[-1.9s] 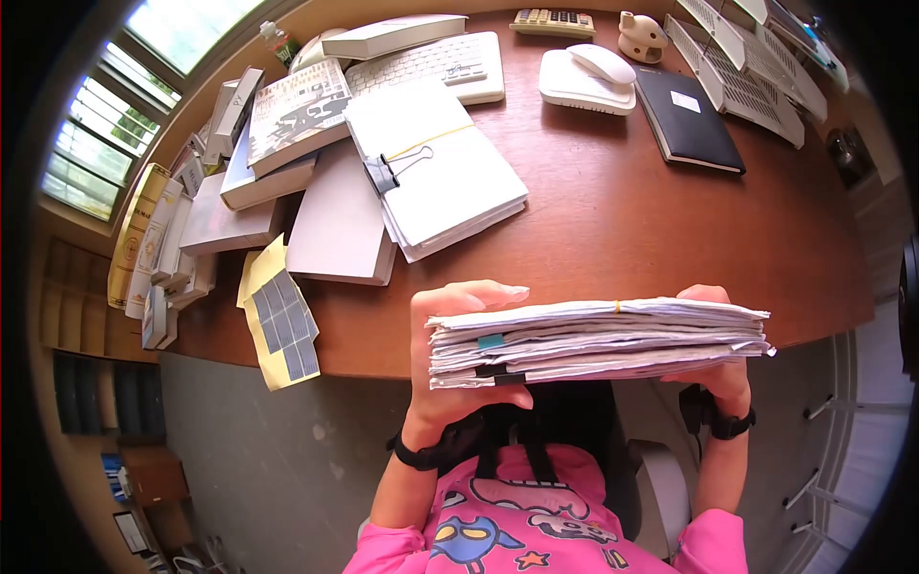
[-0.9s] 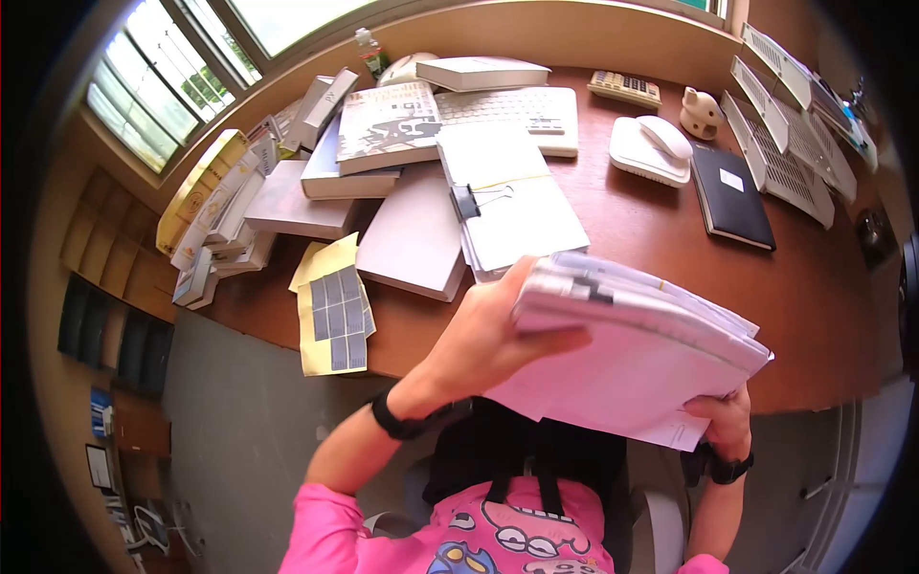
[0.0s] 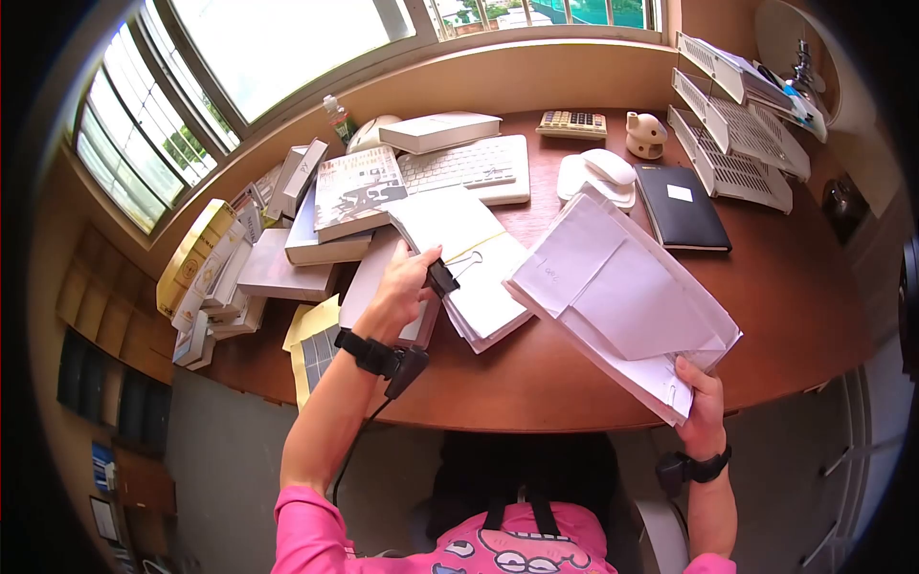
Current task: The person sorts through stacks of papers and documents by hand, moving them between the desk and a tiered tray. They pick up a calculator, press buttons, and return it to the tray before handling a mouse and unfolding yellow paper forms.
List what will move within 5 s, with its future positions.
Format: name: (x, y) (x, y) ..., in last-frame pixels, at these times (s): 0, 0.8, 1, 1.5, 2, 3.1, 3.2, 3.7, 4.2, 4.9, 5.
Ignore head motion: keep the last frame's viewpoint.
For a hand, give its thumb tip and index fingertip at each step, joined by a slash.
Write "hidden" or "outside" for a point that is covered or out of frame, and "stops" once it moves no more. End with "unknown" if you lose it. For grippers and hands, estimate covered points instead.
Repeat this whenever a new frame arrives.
rubber-banded stack of white papers: (623, 301) (544, 339) (527, 350) (572, 325) (630, 299) (763, 253) (769, 253) (793, 246) (812, 192) (771, 138) (765, 130)
paper stack with large black binder clip: (467, 265) (521, 408) (556, 439) (536, 281) (647, 355) (728, 331) (738, 315) (759, 282) (788, 209) (761, 159) (757, 151)
left hand: (442, 248)/(434, 243) (498, 407)/(497, 368) (526, 381)/(497, 372) (568, 394)/(514, 348) (595, 382)/(550, 318) (751, 252)/(703, 226) (756, 254)/(711, 228) (753, 229)/(719, 226) (645, 335)/(632, 278) stops
right hand: (679, 362)/(671, 340) (622, 381)/(610, 368) (598, 391)/(599, 363) (629, 390)/(661, 283) (617, 382)/(622, 312) (787, 330)/(765, 300) (808, 334)/(773, 293) (814, 313)/(787, 284) (821, 231)/(812, 222) (779, 150)/(775, 154) (773, 140)/(770, 145)

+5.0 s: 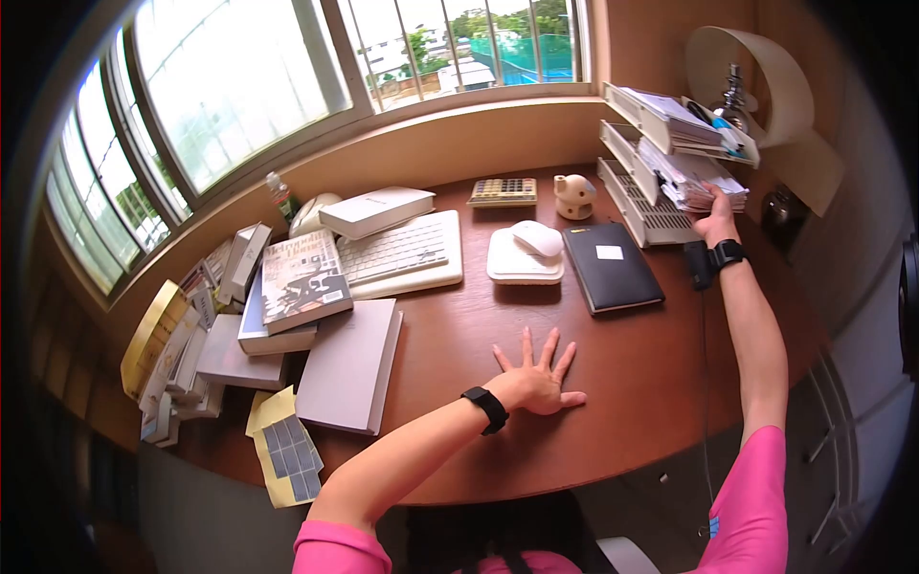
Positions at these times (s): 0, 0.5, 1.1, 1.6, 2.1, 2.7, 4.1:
rubber-banded stack of white papers: (694, 171) (651, 151) (660, 152) stops
paper stack with large black binder clip: (686, 195) (653, 168) (665, 176) (674, 184) stops
beige calculator: (503, 191) (503, 191) (503, 191) (503, 191) (503, 191) (497, 190) (533, 420)
right hand: (703, 180)/(700, 184) (672, 184)/(673, 161) (667, 163)/(669, 162) (670, 183)/(673, 189) (536, 205)/(539, 197) (515, 191)/(518, 195) (626, 455)/(609, 442)

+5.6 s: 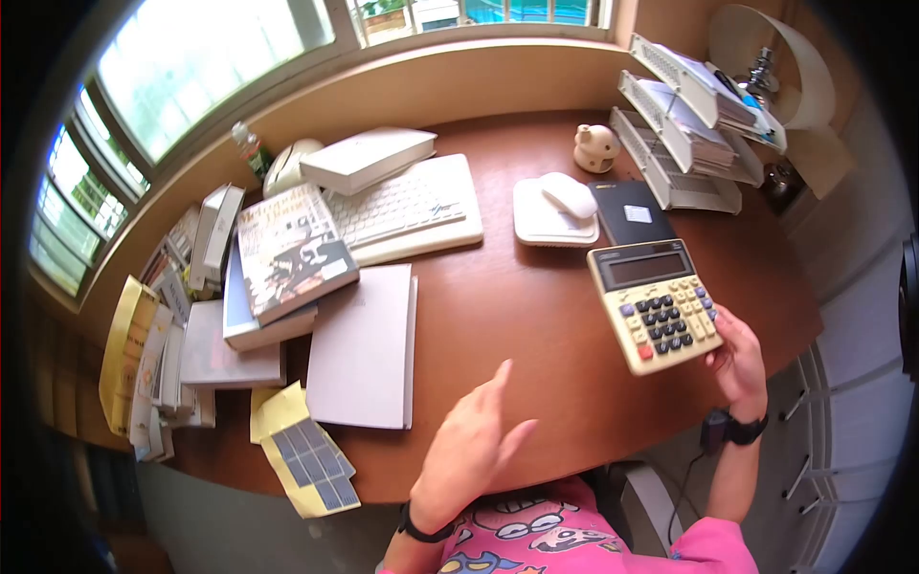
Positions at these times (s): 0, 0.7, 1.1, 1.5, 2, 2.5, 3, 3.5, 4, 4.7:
beige calculator: (655, 304) (699, 192) (677, 172) stops
white computer mouse: (567, 194) (567, 194) (567, 194) (567, 194) (567, 194) (567, 194) (567, 194) (567, 194) (562, 174) (569, 156)
left hand: (532, 427)/(508, 364) (513, 442)/(503, 381) (515, 441)/(505, 380) (518, 437)/(509, 370) (516, 430)/(516, 367) (533, 423)/(526, 365) (550, 246)/(525, 222) (546, 238)/(523, 216) (542, 222)/(516, 203) (555, 162)/(524, 115)
right hand: (720, 313)/(701, 303) (731, 205)/(724, 205) (720, 175)/(718, 175) (701, 195)/(704, 178) (647, 229)/(667, 198) (611, 267)/(629, 219) (627, 296)/(626, 218) (627, 297)/(627, 218) (558, 182)/(563, 165) (611, 149)/(547, 162)

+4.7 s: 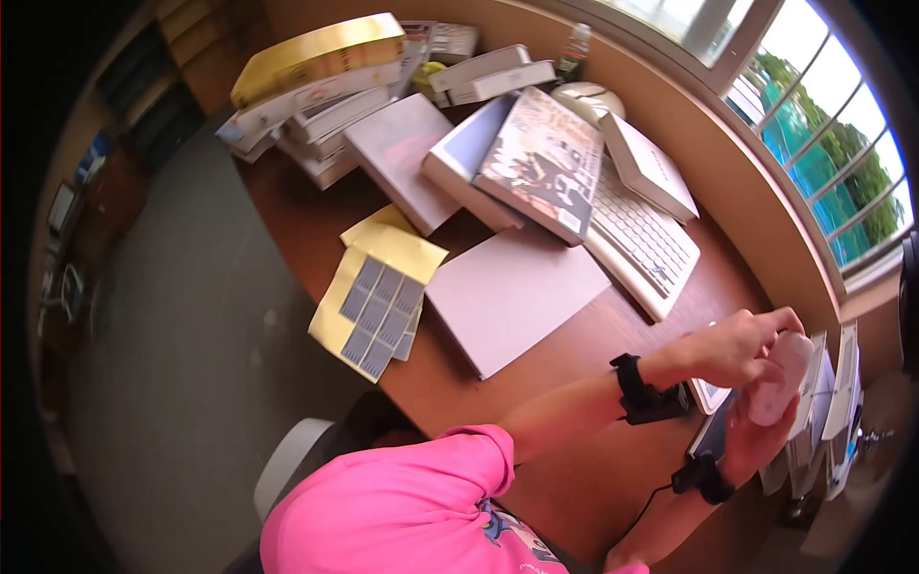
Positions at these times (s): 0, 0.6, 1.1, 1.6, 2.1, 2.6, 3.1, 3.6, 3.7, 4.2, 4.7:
white computer mouse: (778, 379) (616, 386) (620, 400) (627, 414) stops
yellow sheet with many silver labels: (373, 298) (373, 298) (386, 297) (608, 321) (729, 350) (811, 384) (648, 350) (487, 288) stops
creased yellow sheet with few silver labels: hidden hidden hidden (761, 329) (784, 309) (702, 275) (674, 182) (660, 226) (728, 292) (773, 345) (744, 322)
left hand: (777, 381)/(794, 332) (393, 290)/(366, 253) (316, 313)/(308, 317) (531, 236)/(509, 209) (747, 266)/(721, 243) (697, 212)/(681, 201) (563, 128)/(541, 125) (575, 204)/(537, 178) (672, 264)/(640, 230) (751, 389)/(750, 370) (752, 381)/(754, 349)
right hand: (790, 399)/(761, 358) (612, 407)/(637, 359) (605, 420)/(642, 377) (694, 416)/(736, 352) (771, 411)/(775, 384) (810, 449)/(815, 444) (672, 353)/(679, 327) (692, 344)/(690, 312) (715, 367)/(735, 335) (787, 398)/(817, 401) (745, 388)/(763, 374)

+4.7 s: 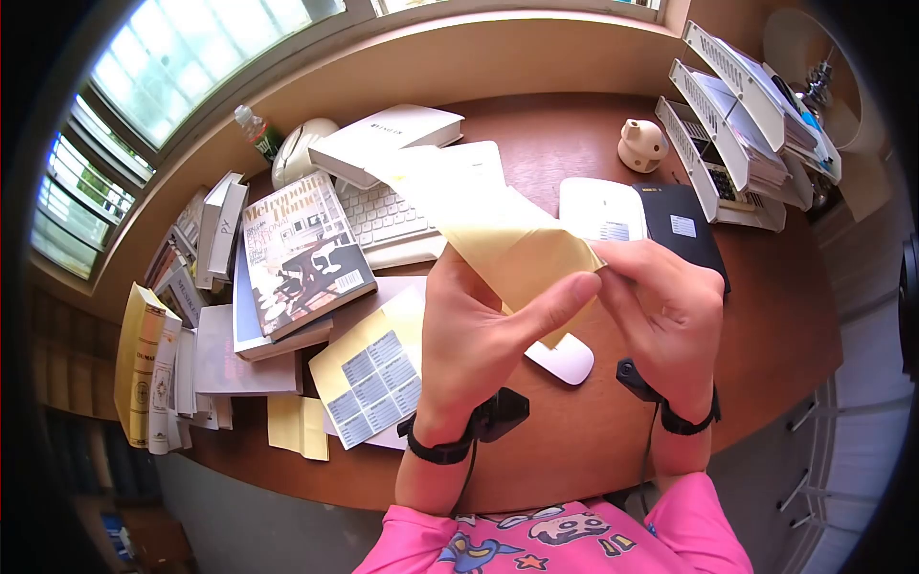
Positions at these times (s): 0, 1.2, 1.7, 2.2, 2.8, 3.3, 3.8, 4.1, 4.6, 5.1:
white computer mouse: (561, 356) (561, 356) (561, 356) (561, 356) (549, 352) (614, 209) (615, 206) (619, 205) (607, 224) (586, 256)
creased yellow sheet with few silver labels: (495, 230) (435, 238) (354, 277) (379, 285) (387, 282) (357, 284) (369, 273) (392, 289) (501, 273) (557, 415)
left hand: (576, 276)/(546, 233) (473, 314)/(460, 258) (407, 294)/(384, 243) (414, 303)/(385, 246) (448, 319)/(425, 251) (431, 325)/(409, 275) (437, 320)/(418, 279) (463, 357)/(450, 314) (458, 414)/(461, 361) (539, 481)/(535, 428)
right hand: (590, 276)/(590, 244) (686, 213)/(666, 215) (611, 334)/(608, 327) (586, 388)/(580, 371) (555, 387)/(541, 341) (587, 249)/(578, 211) (595, 228)/(594, 195) (589, 224)/(596, 190) (623, 273)/(543, 270) (557, 437)/(546, 409)

